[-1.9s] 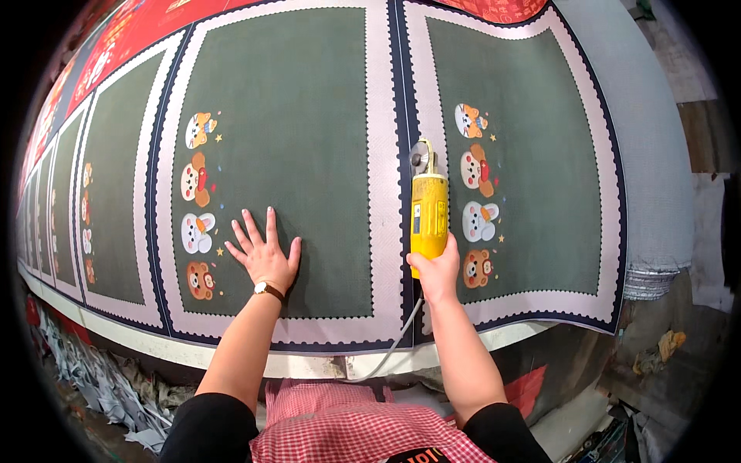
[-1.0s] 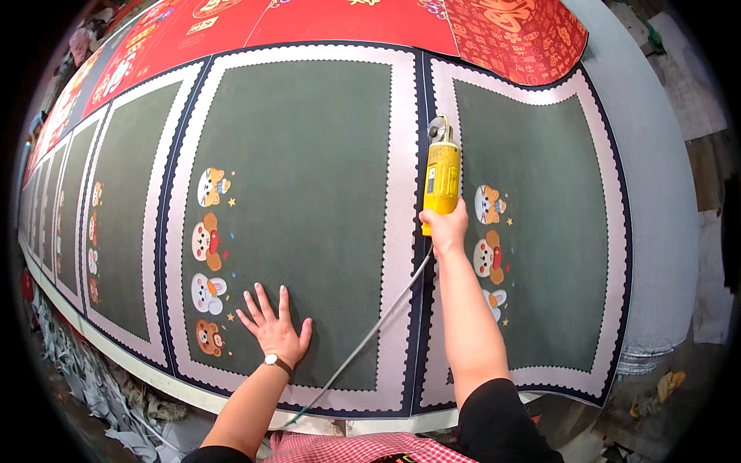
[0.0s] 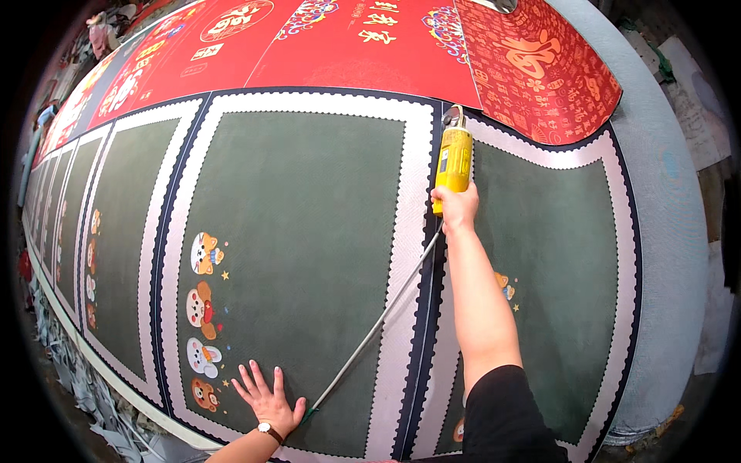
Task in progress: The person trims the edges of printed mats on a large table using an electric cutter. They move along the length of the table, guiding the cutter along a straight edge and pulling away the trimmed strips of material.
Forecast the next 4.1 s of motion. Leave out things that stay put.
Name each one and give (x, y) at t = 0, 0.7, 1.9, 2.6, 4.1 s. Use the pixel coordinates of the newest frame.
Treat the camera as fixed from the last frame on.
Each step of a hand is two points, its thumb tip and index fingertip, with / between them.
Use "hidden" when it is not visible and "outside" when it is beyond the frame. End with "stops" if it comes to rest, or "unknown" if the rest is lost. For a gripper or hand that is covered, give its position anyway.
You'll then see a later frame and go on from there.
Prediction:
yellow electric rotary cutter: (454, 159) (485, 185) outside (199, 455) (182, 387)
left hand: (299, 402)/(277, 369) (308, 400)/(282, 369) (158, 400)/(160, 380) (151, 387)/(152, 376) (131, 275)/(123, 256)
right hand: (433, 192)/(450, 184) (467, 226)/(462, 205) outside outside (171, 408)/(191, 402)

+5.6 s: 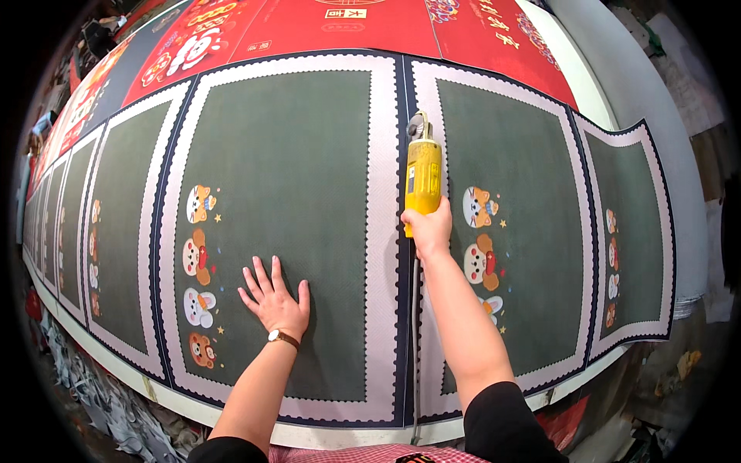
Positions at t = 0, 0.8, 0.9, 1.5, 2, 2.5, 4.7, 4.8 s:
yellow electric rotary cutter: (423, 174) (419, 98) (421, 91) (461, 169) (364, 452) (240, 445) (186, 364) (186, 361)
left hand: (300, 284)/(272, 259) (303, 294)/(274, 267) (305, 294)/(276, 266) (308, 289)/(278, 262) (304, 298)/(299, 275) (141, 324)/(127, 308) (136, 320)/(124, 304) (132, 301)/(121, 286)
right hand: (404, 213)/(425, 196) (402, 126)/(418, 120) (404, 118)/(420, 114) (451, 216)/(435, 195) outside/(346, 451) outside/(244, 455) (178, 390)/(194, 381) (177, 386)/(194, 377)

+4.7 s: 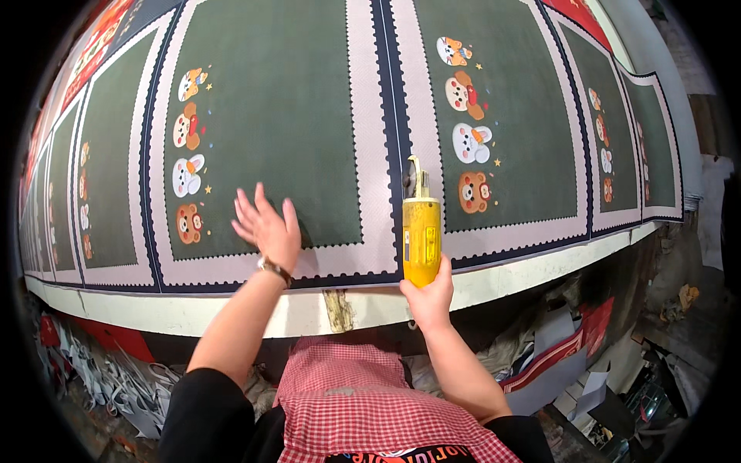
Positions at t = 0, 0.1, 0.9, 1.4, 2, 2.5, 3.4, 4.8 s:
yellow electric rotary cutter: (421, 231) (421, 227) (413, 133) (406, 79) (398, 29) outside outside (212, 354)
left hand: (289, 214)/(261, 197) (283, 186)/(256, 169) (280, 117)/(256, 102) (280, 123)/(255, 105) (281, 129)/(255, 110) (283, 134)/(255, 113) (285, 136)/(257, 114) (124, 246)/(112, 235)
right hand: (405, 279)/(432, 252) (404, 272)/(432, 245) (398, 178)/(421, 154) (393, 116)/(414, 99) (386, 58)/(405, 47) (379, 19)/(396, 12) outside (207, 387)/(219, 366)

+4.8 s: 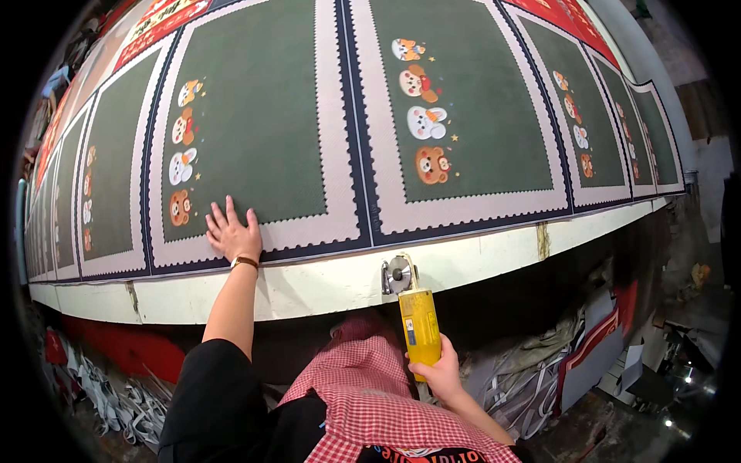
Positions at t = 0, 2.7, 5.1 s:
yellow electric rotary cutter: (418, 321) (374, 134) (376, 12)
left hand: (248, 212)/(227, 197) (263, 123)/(243, 110) (269, 144)/(246, 128)
right hand: (410, 365)/(425, 333) (361, 171)/(381, 153) (372, 24)/(369, 20)

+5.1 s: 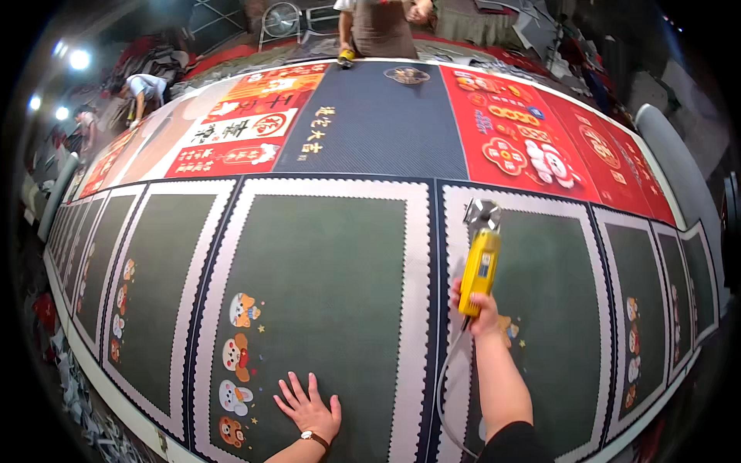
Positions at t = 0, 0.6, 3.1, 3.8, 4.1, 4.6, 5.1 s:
yellow electric rotary cutter: (480, 260) (481, 409) outside outside outside outside outside
left hand: (338, 400)/(314, 377) (326, 394)/(306, 371) (365, 393)/(337, 365) (188, 406)/(166, 379) (186, 426)/(157, 379) (191, 431)/(161, 386) (192, 433)/(170, 393)
right hand: (475, 284)/(470, 266) (464, 447)/(470, 425) outside outside outside outside outside

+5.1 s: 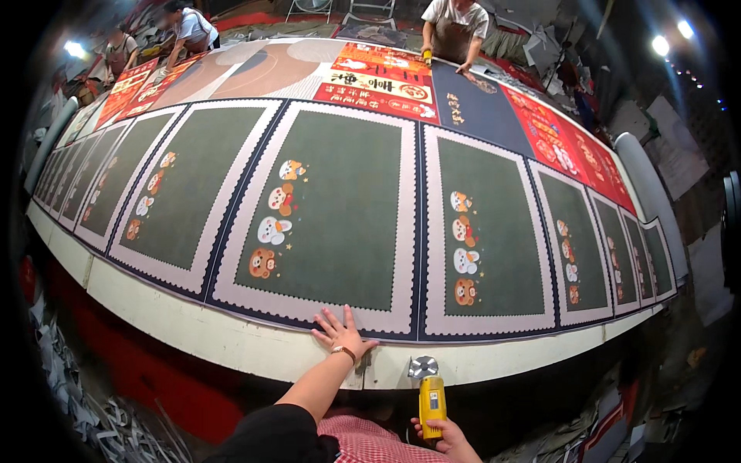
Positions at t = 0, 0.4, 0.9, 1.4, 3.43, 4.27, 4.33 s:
yellow electric rotary cutter: (432, 399) (428, 401) (429, 397) (428, 385) (431, 258) (429, 191) (429, 186)
left hand: (377, 345)/(342, 307) (374, 345)/(377, 319) (370, 342)/(376, 323) (370, 343)/(376, 325) (333, 260)/(321, 239) (331, 270)/(319, 246) (332, 271)/(319, 246)
right hand: (427, 423)/(424, 412) (416, 425)/(425, 415) (417, 424)/(434, 410) (417, 413)/(436, 397) (420, 281)/(434, 273) (418, 209)/(430, 205) (418, 203)/(430, 200)

